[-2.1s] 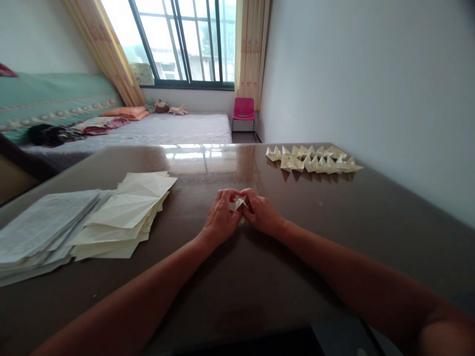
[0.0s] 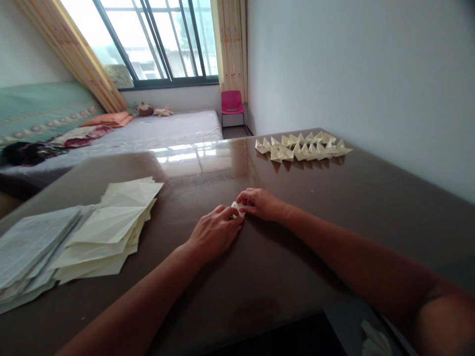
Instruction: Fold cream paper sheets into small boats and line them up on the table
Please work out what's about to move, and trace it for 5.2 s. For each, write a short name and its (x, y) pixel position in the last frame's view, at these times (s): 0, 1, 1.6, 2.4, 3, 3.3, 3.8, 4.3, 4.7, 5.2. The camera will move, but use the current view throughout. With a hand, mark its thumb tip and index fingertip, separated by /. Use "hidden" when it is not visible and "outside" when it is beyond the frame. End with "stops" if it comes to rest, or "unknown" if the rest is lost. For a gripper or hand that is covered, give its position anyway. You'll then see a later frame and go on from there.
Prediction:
cream paper boat: (237, 209) (237, 208) (236, 215) (221, 182) (219, 189) (223, 190) (219, 185) (222, 186) (227, 170) (220, 171)
left hand: (240, 226)/(245, 221) (233, 216)/(235, 217) (232, 218)/(233, 210) (219, 181)/(219, 187) (216, 183)/(219, 187) (219, 183)/(222, 183) (216, 178)/(217, 183) (217, 180)/(215, 187) (211, 175)/(211, 181) (208, 174)/(209, 176)
right hand: (240, 209)/(238, 205) (246, 231)/(241, 228) (234, 221)/(235, 207) (221, 183)/(224, 185) (221, 188)/(224, 193) (224, 184)/(224, 186) (222, 179)/(227, 183) (224, 179)/(229, 182) (232, 167)/(235, 171) (231, 166)/(233, 169)

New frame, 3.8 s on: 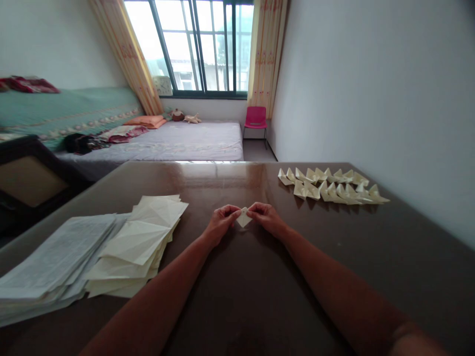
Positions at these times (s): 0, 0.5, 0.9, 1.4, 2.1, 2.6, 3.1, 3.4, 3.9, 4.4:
cream paper boat: (243, 219) (246, 221) (252, 203) (245, 203) (240, 204) (247, 208) (244, 207) (244, 207) (242, 208) (250, 210)
left hand: (242, 212)/(241, 214) (244, 216)/(238, 220) (238, 208)/(235, 212) (234, 205)/(233, 205) (238, 208)/(239, 204) (244, 214)/(243, 210) (239, 210)/(237, 211) (238, 209)/(236, 210) (237, 210)/(236, 210) (238, 213)/(238, 211)
right hand: (247, 213)/(250, 217) (250, 215)/(254, 217) (258, 202)/(260, 205) (257, 201)/(258, 202) (255, 203)/(255, 203) (248, 211)/(250, 212) (250, 209)/(252, 211) (253, 206)/(253, 209) (250, 208)/(251, 207) (262, 212)/(263, 211)

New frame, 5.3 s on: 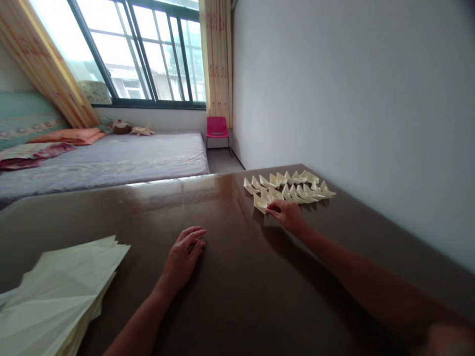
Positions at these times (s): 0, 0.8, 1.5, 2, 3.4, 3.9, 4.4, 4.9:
cream paper sheet: (63, 292) (46, 294) (183, 235) (189, 242) (182, 237) (195, 234) (189, 248) (193, 246)
left hand: (206, 242)/(208, 234) (134, 268)/(124, 247) (190, 249)/(206, 240) (186, 261)/(193, 251) (194, 258)/(200, 247) (180, 251)/(187, 246) (186, 265)/(192, 257) (182, 256)/(179, 236)
right hand: (268, 211)/(268, 211) (214, 270)/(214, 274) (227, 242)/(223, 214) (213, 239)/(214, 241) (199, 244)/(191, 240) (212, 232)/(205, 230) (208, 252)/(203, 254) (205, 238)/(214, 238)

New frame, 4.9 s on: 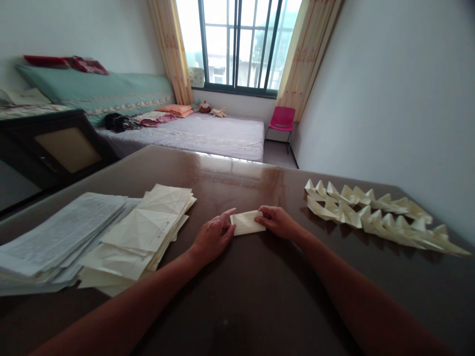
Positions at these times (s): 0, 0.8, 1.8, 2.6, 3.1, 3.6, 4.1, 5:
left hand: (234, 226)/(234, 208) (236, 231)/(240, 227) (239, 231)/(238, 230) (243, 243)/(249, 231) (240, 244)/(247, 235) (239, 240)/(235, 241) (237, 231)/(240, 211) (237, 231)/(246, 225)
right hand: (256, 220)/(263, 224) (253, 214)/(256, 218) (253, 214)/(256, 217) (253, 214)/(255, 216) (245, 245)/(239, 226) (252, 247)/(261, 239) (259, 238)/(261, 238) (256, 210)/(256, 199)

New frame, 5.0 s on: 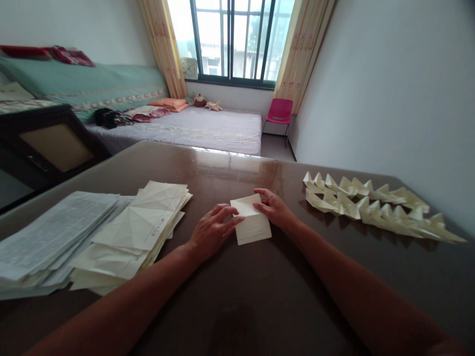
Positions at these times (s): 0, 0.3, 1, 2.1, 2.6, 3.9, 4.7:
cream paper sheet: (250, 219) (244, 215) (241, 212) (240, 212) (241, 212) (241, 210) (239, 222)
left hand: (234, 226)/(244, 220) (238, 229)/(241, 228) (225, 227)/(235, 228) (229, 231)/(239, 226) (228, 233)/(240, 226) (226, 223)/(237, 215) (241, 245)/(244, 243)
right hand: (254, 204)/(253, 193) (246, 219)/(247, 207) (248, 220)/(254, 227) (248, 220)/(254, 223) (248, 219)/(254, 223) (256, 224)/(254, 225) (253, 223)/(249, 225)

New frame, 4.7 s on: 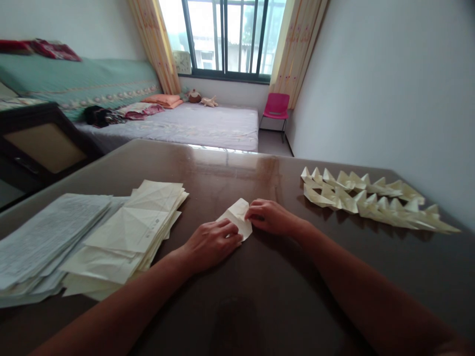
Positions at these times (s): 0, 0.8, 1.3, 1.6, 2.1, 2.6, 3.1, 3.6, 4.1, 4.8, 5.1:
cream paper sheet: (237, 220) (238, 217) (237, 217) (235, 217) (235, 218) (236, 218) (238, 220) (235, 222) (236, 226) (242, 225) (241, 228)
left hand: (239, 243)/(242, 241) (232, 222)/(227, 225) (232, 220)/(227, 222) (234, 239)/(240, 233) (232, 243)/(239, 229) (220, 237)/(222, 235) (225, 232)/(229, 230) (248, 251)/(245, 232) (244, 245)/(245, 239) (253, 257)/(242, 229) (233, 239)/(238, 226)
right hand: (251, 220)/(247, 222) (250, 227)/(247, 230) (249, 232)/(243, 232) (247, 231)/(244, 232) (253, 243)/(249, 238) (251, 222)/(252, 225) (244, 218)/(245, 199) (246, 224)/(241, 208) (248, 226)/(254, 216) (255, 205)/(248, 202) (252, 222)/(242, 215)

